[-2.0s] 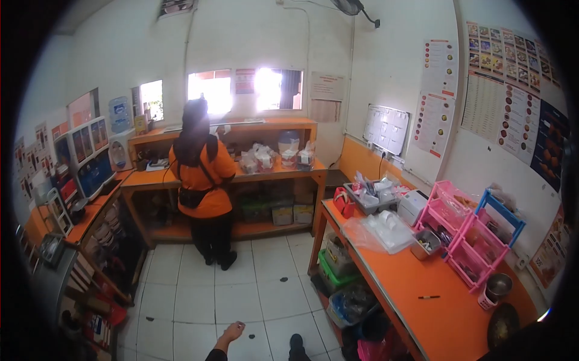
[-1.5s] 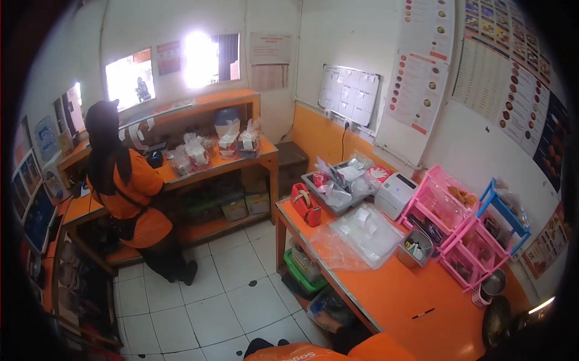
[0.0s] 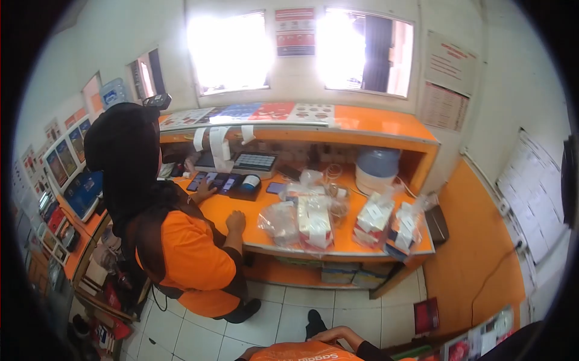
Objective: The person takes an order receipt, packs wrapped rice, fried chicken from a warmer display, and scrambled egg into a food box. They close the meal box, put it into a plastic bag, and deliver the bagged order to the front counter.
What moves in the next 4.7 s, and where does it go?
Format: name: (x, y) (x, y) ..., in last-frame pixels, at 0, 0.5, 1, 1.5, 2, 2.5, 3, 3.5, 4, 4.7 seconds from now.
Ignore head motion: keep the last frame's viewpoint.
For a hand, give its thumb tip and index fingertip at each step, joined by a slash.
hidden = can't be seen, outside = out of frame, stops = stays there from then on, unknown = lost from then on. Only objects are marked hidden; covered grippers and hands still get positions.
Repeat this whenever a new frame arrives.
white paper order receipt: hidden hidden hidden hidden (281, 129) (281, 129) (281, 129) (281, 129) (281, 129) outside
left hand: (265, 349)/(266, 349) (297, 311)/(296, 312) (290, 310)/(288, 310) (282, 301)/(281, 302) (281, 302)/(279, 303) (283, 307)/(283, 308) (273, 327)/(272, 328) outside outside unknown
right hand: (308, 341)/(309, 347) (331, 278)/(325, 280) (394, 176)/(374, 192) (378, 173)/(356, 187) (334, 181)/(333, 188) (326, 248)/(328, 246) (328, 319)/(333, 317) outside unknown

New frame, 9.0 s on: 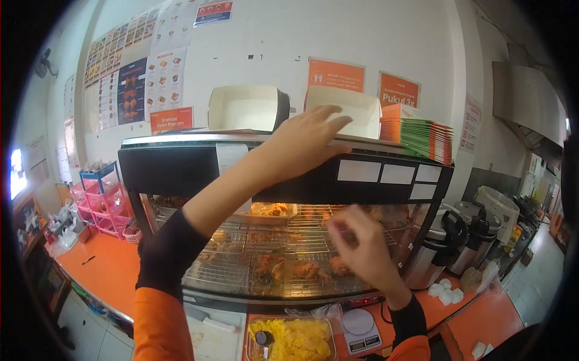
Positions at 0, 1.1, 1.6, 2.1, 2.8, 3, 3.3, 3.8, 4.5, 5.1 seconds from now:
red and cream paper food box: (348, 110) (101, 262) (149, 291) hidden hidden hidden hidden hidden (132, 289) (132, 289)
silver rice cooker lid: (478, 215) (478, 215) (478, 215) (478, 215) (489, 204) (488, 199) (488, 198) (484, 214) (477, 220) (477, 220)
white wrapped rice ball: hidden hidden hidden hidden hidden hidden hidden (504, 244) outside outside
left hand: (339, 140)/(343, 117) (71, 269)/(72, 260) (151, 275)/(152, 278) (483, 255)/(485, 251) (494, 183)/(489, 178) (495, 178)/(490, 174) (495, 177)/(490, 174) (488, 208)/(484, 201) outside outside
right hand: (334, 232)/(335, 224) (340, 237)/(338, 204) (438, 317)/(448, 292) (512, 305)/(513, 294) (500, 248)/(498, 248) (475, 224)/(475, 223) (455, 222)/(456, 216) (507, 250)/(510, 235) outside/(367, 358) (267, 325)/(266, 318)

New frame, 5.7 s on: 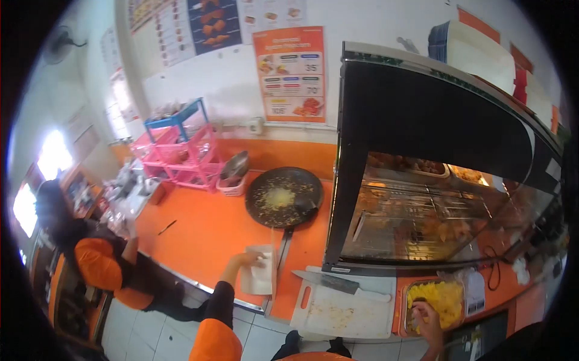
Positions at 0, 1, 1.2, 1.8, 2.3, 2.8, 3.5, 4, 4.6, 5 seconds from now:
white paper order receipt: (534, 153) (534, 153) (534, 153) (534, 153) (534, 153) (534, 153) (534, 153) (534, 153) (529, 164) (472, 220)
white wrapped rice ball: (260, 264) (241, 270) stops
sliding glass warmer door: (503, 218) (503, 218) (503, 218) (503, 218) (508, 222) (484, 227) (457, 217) stops
fried chicken piece: hidden hidden hidden hidden hidden hidden (511, 184) (514, 187) (505, 273) (459, 279)
left hand: (265, 268)/(268, 255) (305, 294)/(301, 290) (457, 321)/(462, 313) (463, 337)/(471, 330) (446, 324)/(451, 318) (449, 323)/(456, 317) (391, 316)/(397, 308) (399, 299)/(405, 292) (512, 199)/(519, 171) (454, 254)/(467, 209)
right hand: (416, 310)/(416, 305) (471, 275)/(473, 274) (492, 284)/(489, 277) (524, 288)/(518, 270) (532, 234)/(532, 231) (522, 233)/(526, 224) (504, 195)/(506, 195) (507, 198)/(509, 197) (512, 281)/(515, 272) (472, 291)/(479, 271)

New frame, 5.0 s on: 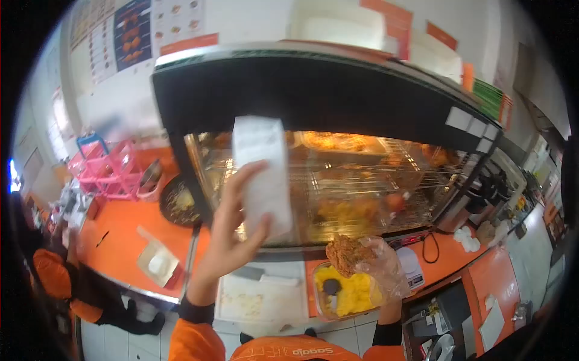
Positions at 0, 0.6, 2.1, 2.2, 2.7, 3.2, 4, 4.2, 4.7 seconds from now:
white paper order receipt: (263, 176) (100, 289) (146, 240) (148, 235) stops
fried chicken piece: (346, 255) (155, 268) (175, 264) stops
left hand: (266, 217)/(256, 166) (108, 297)/(97, 279) (149, 244)/(139, 223) (149, 240)/(146, 227) (144, 237)/(143, 232) (283, 308)/(281, 310) (325, 313)/(327, 325) (324, 313)/(328, 325) (307, 311)/(312, 322)
right hand: (359, 266)/(368, 243) (150, 275)/(143, 262) (199, 288)/(194, 282) (207, 294)/(203, 288) (324, 291)/(330, 276) (337, 284)/(344, 264) (327, 292)/(324, 274) (326, 307)/(323, 289) (334, 293)/(332, 289)

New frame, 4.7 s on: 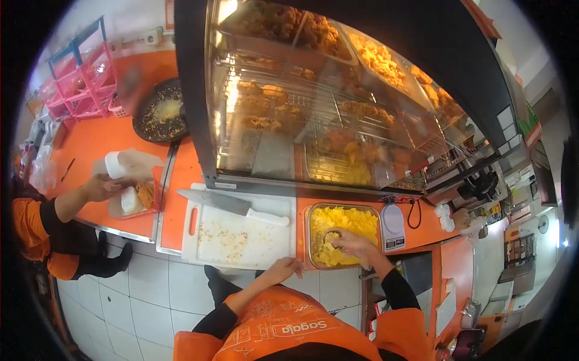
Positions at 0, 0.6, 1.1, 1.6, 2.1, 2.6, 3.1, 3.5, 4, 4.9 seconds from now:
sliding glass warmer door: (366, 131) (366, 131) (366, 131) (366, 131) (366, 131) (366, 131) (366, 131) (397, 145) (383, 133) hidden
small dark serving scoop: (332, 238) (137, 202) (118, 190) (269, 208) (323, 241) (323, 241) (323, 241) (323, 241) (323, 241) hidden
scrambled egg portion: (332, 237) (142, 199) (119, 208) stops
left hand: (298, 259)/(301, 272) (161, 256)/(172, 260) (123, 258)/(132, 259) (195, 262)/(202, 270) (310, 270)/(314, 257) (332, 233)/(334, 233) (338, 254)/(337, 234) (247, 263)/(245, 251) (162, 250)/(157, 241) (118, 167)/(117, 159)
right hand: (331, 243)/(328, 237) (127, 210)/(127, 199) (116, 205)/(106, 183) (246, 220)/(259, 207) (343, 265)/(324, 259) (389, 237)/(364, 236) (425, 174)/(442, 172) (436, 181)/(443, 176) (451, 202)/(459, 193) (197, 196)/(195, 194)

